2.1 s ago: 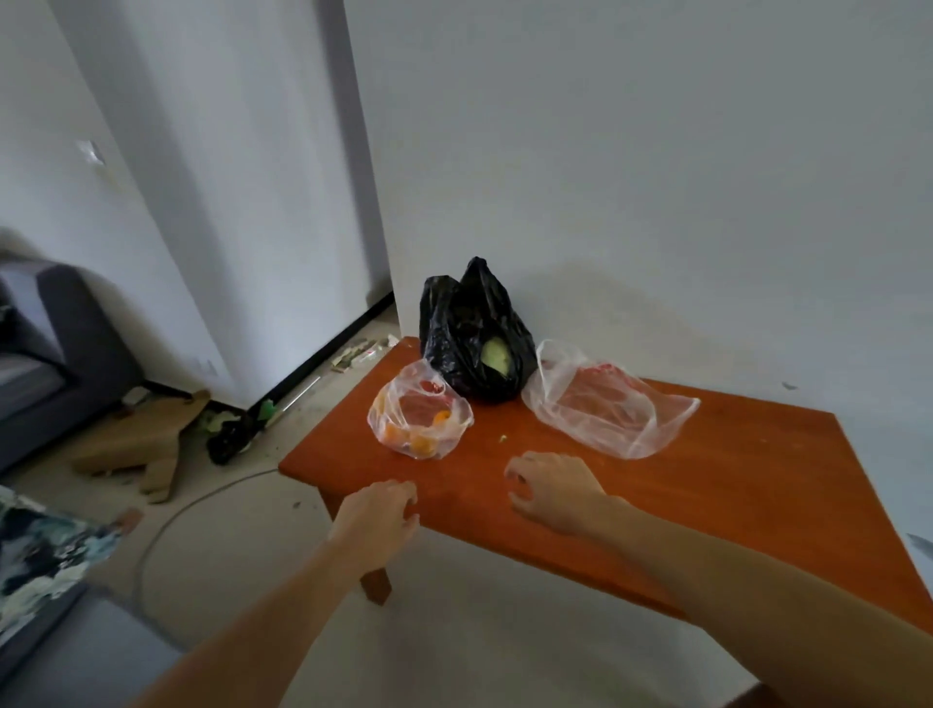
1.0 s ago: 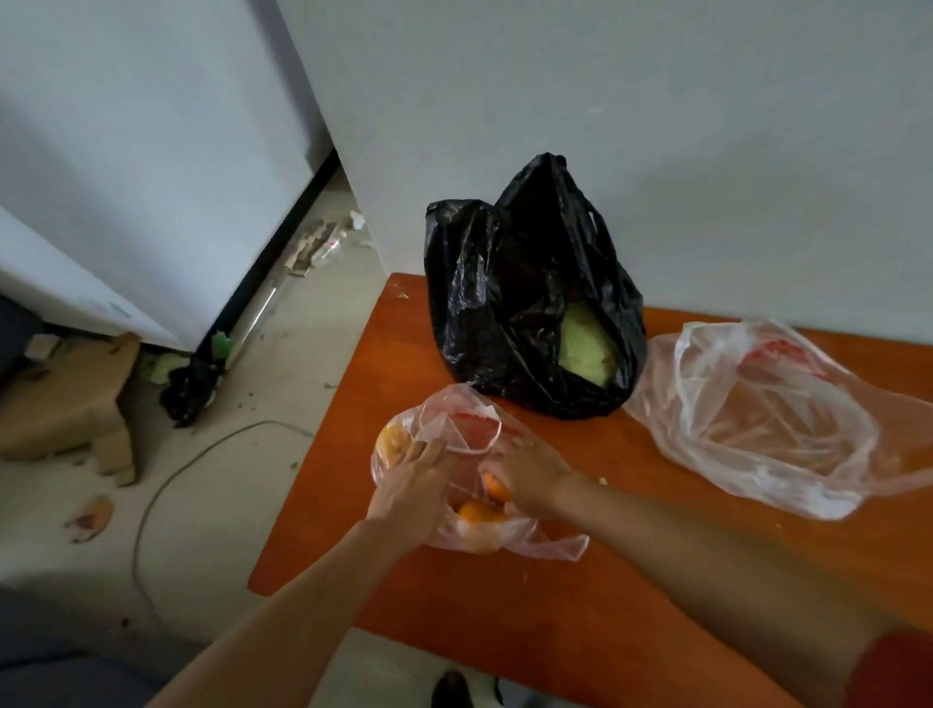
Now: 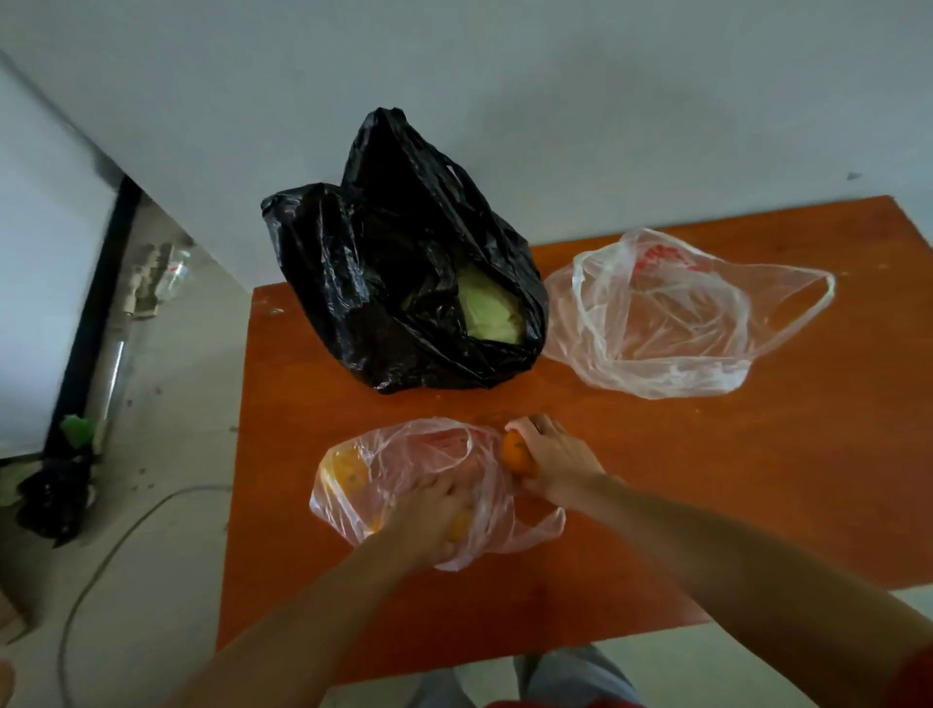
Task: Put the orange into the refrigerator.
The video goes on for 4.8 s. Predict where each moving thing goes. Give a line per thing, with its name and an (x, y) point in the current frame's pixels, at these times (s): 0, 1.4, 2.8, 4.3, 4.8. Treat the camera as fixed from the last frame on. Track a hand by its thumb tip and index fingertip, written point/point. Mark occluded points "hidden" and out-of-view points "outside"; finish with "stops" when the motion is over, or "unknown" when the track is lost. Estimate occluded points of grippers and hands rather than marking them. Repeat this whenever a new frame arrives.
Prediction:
orange: (455, 524) outside hidden hidden hidden
left hand: (463, 540)/(477, 475) outside unknown

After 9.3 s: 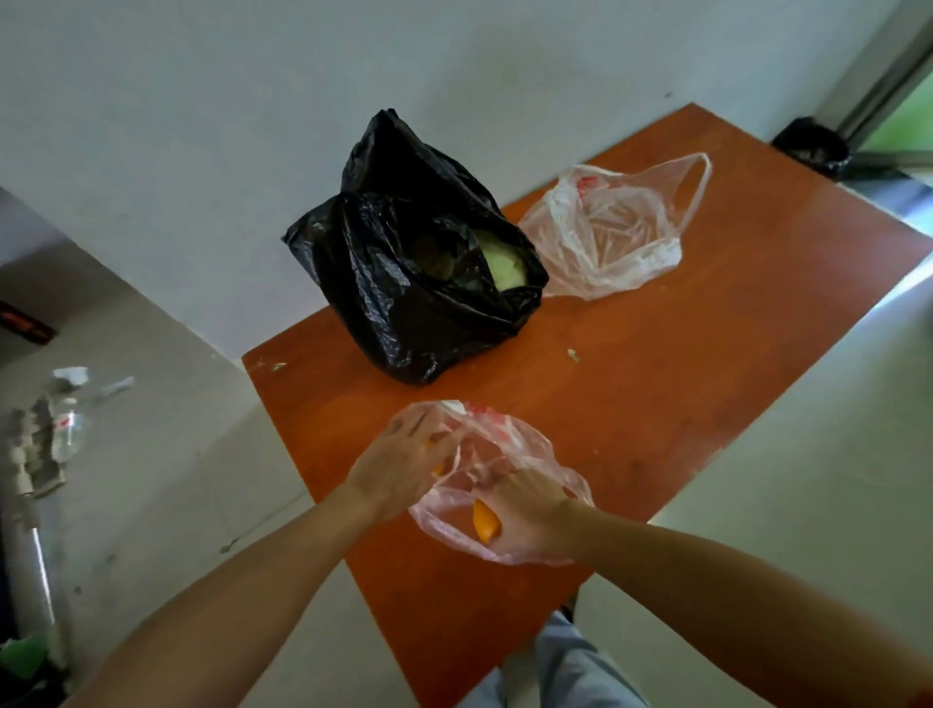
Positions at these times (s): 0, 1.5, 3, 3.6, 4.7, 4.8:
orange: (433, 466) (425, 482) outside outside outside outside
orange: (488, 520) (512, 449) outside outside outside outside
small translucent plastic bag: (488, 479) (460, 468) (635, 400) hidden hidden hidden
left hand: (433, 482)/(457, 425) (411, 498)/(448, 448) outside outside outside outside
right hand: (484, 536)/(459, 488) (497, 468)/(499, 407) outside outside outside outside

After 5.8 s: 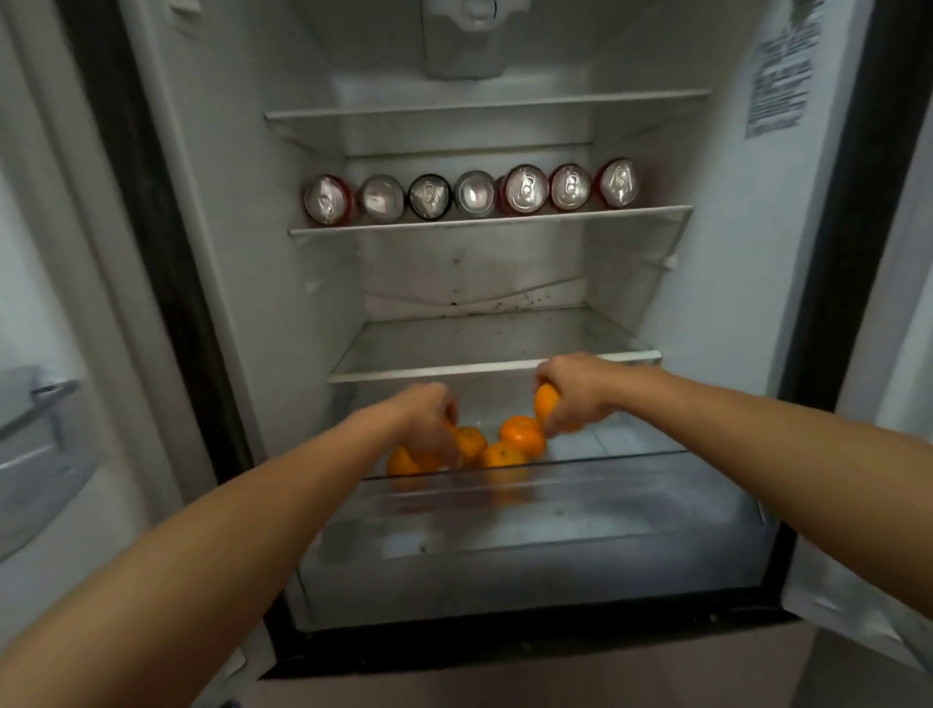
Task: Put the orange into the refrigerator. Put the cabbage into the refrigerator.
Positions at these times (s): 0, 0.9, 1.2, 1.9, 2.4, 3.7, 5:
orange: (429, 453) (451, 460) (501, 488) (501, 488) (501, 488) (501, 488) hidden
orange: (551, 404) (562, 450) (562, 450) (562, 450) (562, 450) (562, 450) hidden
clear plastic fridge drawer: (528, 518) (528, 518) (528, 518) (525, 477) (499, 418) (512, 496) hidden
left hand: (462, 466)/(452, 427) (467, 469)/(463, 442) (468, 440)/(440, 466) (449, 405)/(418, 445) (451, 369)/(429, 368) outside unknown
right hand: (542, 435)/(542, 398) (530, 438)/(544, 424) (544, 417)/(576, 436) (571, 400)/(591, 413) (544, 355)/(552, 357) outside unknown

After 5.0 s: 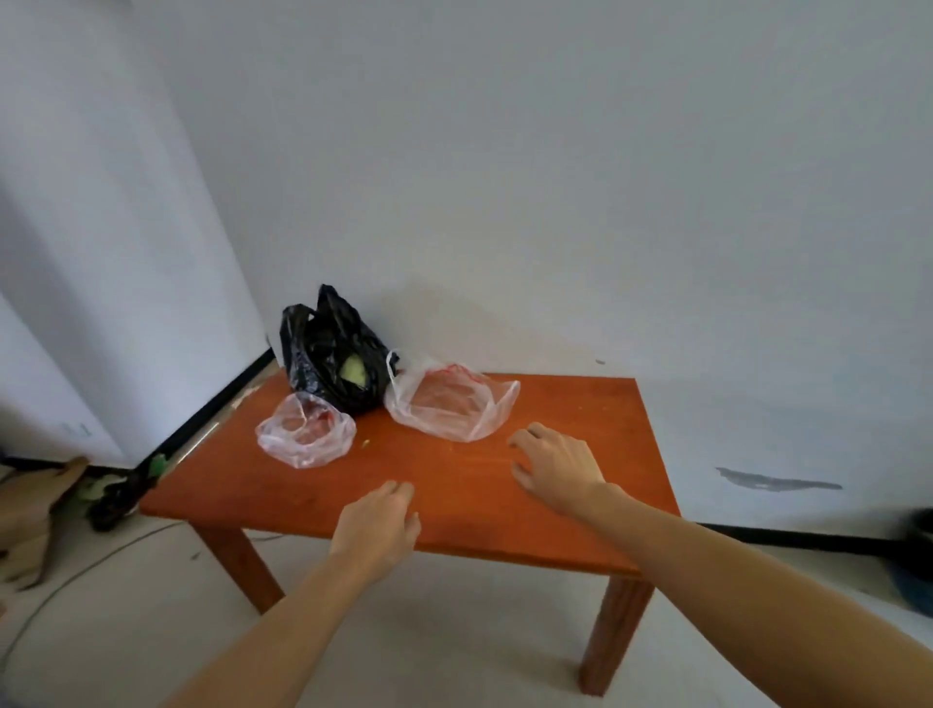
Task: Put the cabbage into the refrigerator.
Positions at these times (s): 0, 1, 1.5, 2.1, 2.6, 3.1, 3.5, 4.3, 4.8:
pale green cabbage: (353, 372) (353, 372) (353, 372) (353, 372) (353, 372) (351, 374) (360, 391) (344, 422) (323, 429)
black plastic bag: (334, 355) (334, 355) (344, 359) (345, 387) (355, 390) (360, 390) (357, 395) (358, 387) (358, 387)
left hand: (420, 506)/(418, 494) (286, 349)/(289, 344) (337, 327)/(344, 314) (330, 363)/(340, 358) (343, 367)/(357, 352) (338, 381)/(355, 360) (343, 386)/(359, 372) (364, 399)/(370, 405) (336, 402)/(350, 406)
right hand: (510, 457)/(506, 435) (330, 347)/(330, 347) (377, 341)/(379, 334) (393, 369)/(395, 373) (389, 362)/(393, 378) (343, 360)/(358, 360) (356, 397)/(374, 382) (346, 411)/(372, 414) (333, 411)/(358, 420)

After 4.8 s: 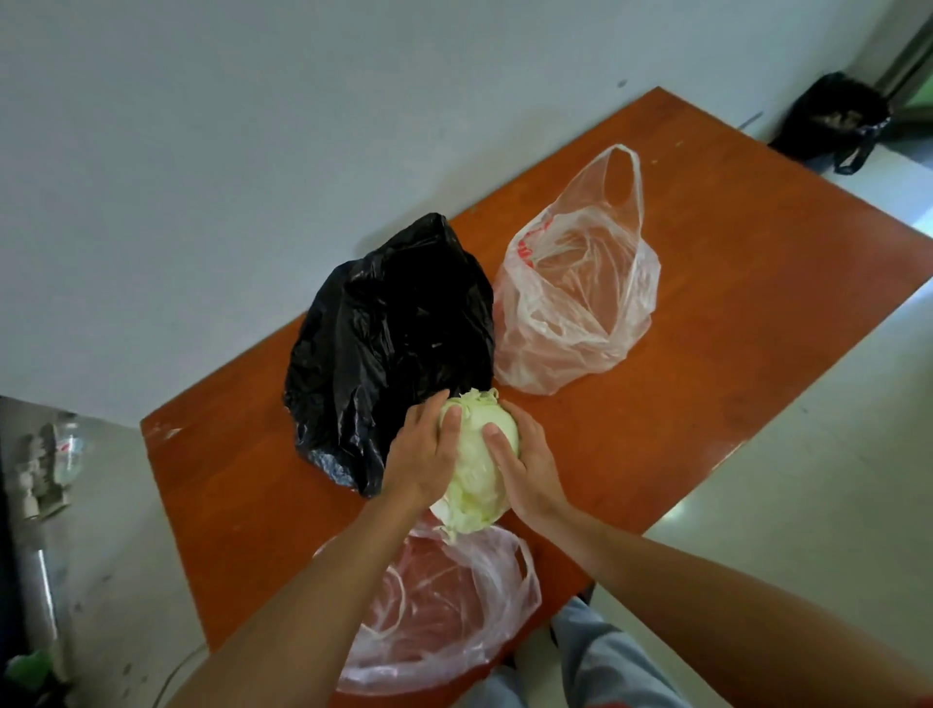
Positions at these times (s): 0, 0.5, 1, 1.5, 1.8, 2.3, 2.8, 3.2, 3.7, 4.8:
pale green cabbage: (472, 461) (560, 460) outside hidden hidden hidden hidden hidden hidden hidden
left hand: (453, 407)/(446, 389) (537, 401)/(535, 359) outside unknown
right hand: (491, 426)/(499, 398) (588, 418)/(608, 367) outside unknown

